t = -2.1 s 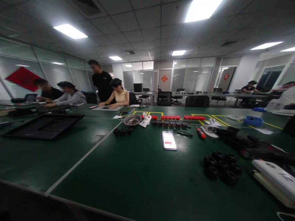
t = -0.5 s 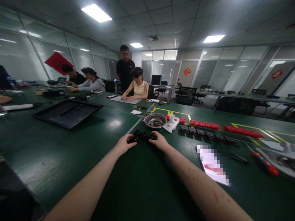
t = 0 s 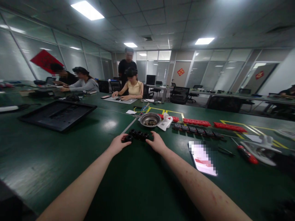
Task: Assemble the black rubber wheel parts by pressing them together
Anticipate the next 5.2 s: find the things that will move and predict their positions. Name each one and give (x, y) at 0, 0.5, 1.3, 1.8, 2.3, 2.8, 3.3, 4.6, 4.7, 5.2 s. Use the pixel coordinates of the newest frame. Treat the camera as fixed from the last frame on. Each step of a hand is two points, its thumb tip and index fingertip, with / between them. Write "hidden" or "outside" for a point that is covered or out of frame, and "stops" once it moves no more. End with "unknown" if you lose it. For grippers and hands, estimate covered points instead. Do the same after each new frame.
black rubber wheel: hidden hidden (269, 186) outside outside (228, 211) (234, 218) (227, 212) (227, 214) (227, 211)
left hand: (131, 142)/(130, 135) (130, 137)/(121, 126) outside outside/(233, 213) outside/(215, 210) (206, 191)/(212, 205) outside/(215, 199) (224, 210)/(216, 204) (220, 205)/(215, 206) (226, 212)/(217, 201)
right hand: (147, 140)/(151, 132) (247, 196)/(231, 176) (263, 186)/(258, 179) outside (234, 209)/(221, 220) outside/(221, 191) outside/(225, 213) (232, 220)/(225, 210) outside/(225, 207) (235, 215)/(223, 206)

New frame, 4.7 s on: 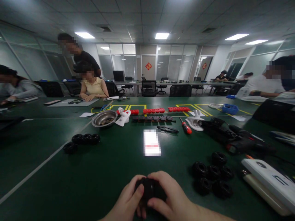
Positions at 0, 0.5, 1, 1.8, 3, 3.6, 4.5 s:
black rubber wheel: (147, 189) (146, 187) (145, 183) (146, 187) stops
left hand: (143, 183)/(148, 184) (146, 187)/(148, 179) (146, 185)/(145, 175) (149, 191)/(147, 177) (146, 186)/(146, 176) (144, 183)/(146, 177) (148, 187)/(147, 178)
right hand: (150, 201)/(147, 183) (152, 187)/(150, 182) (153, 186)/(152, 173) (153, 187)/(152, 181) (154, 193)/(149, 170) (153, 198)/(147, 177) (156, 195)/(150, 173)

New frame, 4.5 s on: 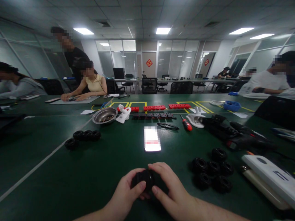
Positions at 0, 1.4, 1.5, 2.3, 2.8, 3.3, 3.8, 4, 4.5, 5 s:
right hand: (156, 189)/(150, 167) (154, 192)/(149, 173) (154, 195)/(150, 172) (154, 191)/(147, 170) (152, 182)/(149, 172) (155, 178)/(153, 168) (151, 189)/(148, 168) (151, 193)/(149, 167) (151, 188)/(148, 169) (151, 185)/(150, 174)

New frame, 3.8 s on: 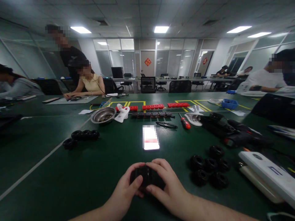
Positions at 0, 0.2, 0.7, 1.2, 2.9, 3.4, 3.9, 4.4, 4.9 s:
black rubber wheel: (143, 177) (143, 177) (143, 177) (143, 177) (145, 181) (144, 181) (143, 179) (146, 183) (144, 183)
left hand: (144, 175)/(144, 168) (143, 175)/(143, 170) (144, 175)/(143, 168) (145, 176)/(144, 168) (149, 184)/(146, 172) (148, 185)/(148, 172) (148, 182)/(145, 170) (149, 191)/(148, 172) (147, 188)/(147, 173)
right hand: (149, 186)/(146, 166) (149, 190)/(147, 165) (149, 185)/(147, 167) (149, 182)/(148, 172) unknown

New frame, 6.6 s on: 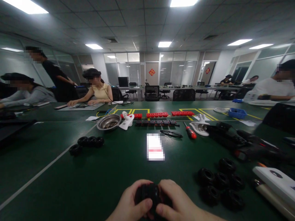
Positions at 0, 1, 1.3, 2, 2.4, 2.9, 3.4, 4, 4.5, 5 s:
left hand: (151, 200)/(153, 186) (153, 202)/(151, 182) (149, 193)/(150, 185) (148, 194)/(151, 184) (153, 201)/(151, 183) (149, 196)/(152, 188) (151, 199)/(153, 188) (153, 203)/(155, 189) (156, 215)/(153, 185) (148, 196)/(153, 189)
right hand: (154, 208)/(162, 204) (155, 199)/(163, 204) (157, 210)/(154, 192) (157, 205)/(155, 192) (158, 196)/(160, 195) (158, 208)/(154, 185) (157, 213)/(154, 188) (155, 213)/(158, 193) (158, 196)/(166, 205) (158, 212)/(153, 186)

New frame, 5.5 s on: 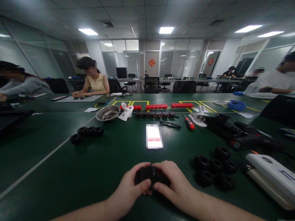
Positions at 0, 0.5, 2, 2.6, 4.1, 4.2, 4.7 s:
right hand: (154, 184)/(152, 172) (155, 181)/(155, 176) (155, 187)/(150, 169) (158, 192)/(152, 173) (159, 169)/(157, 169) (159, 170)/(159, 180) (158, 178)/(154, 170)

